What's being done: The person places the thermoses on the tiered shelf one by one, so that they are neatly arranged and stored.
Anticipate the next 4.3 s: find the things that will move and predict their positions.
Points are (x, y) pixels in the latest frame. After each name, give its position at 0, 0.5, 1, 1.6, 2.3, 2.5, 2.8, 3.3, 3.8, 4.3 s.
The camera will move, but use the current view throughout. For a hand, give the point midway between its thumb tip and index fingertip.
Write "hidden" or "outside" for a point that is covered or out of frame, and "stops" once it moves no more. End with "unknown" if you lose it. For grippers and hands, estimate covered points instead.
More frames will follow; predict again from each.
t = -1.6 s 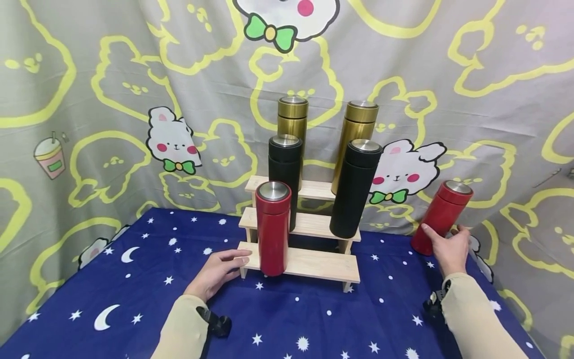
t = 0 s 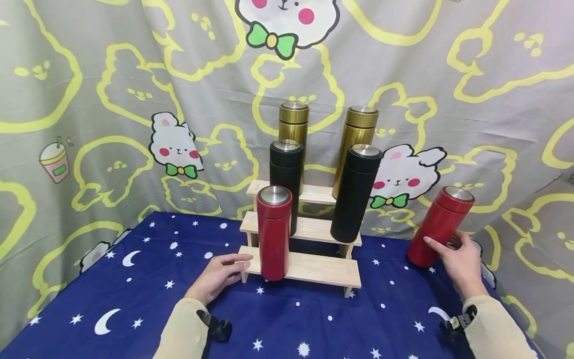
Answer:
red thermos with steel lid: (440, 226) (437, 224) (423, 231) (410, 236) (395, 241) (387, 239) (373, 237) (358, 238) stops
right hand: (442, 234) (438, 233) (424, 238) (410, 242) (396, 247) (388, 245) (374, 245) (359, 247) stops

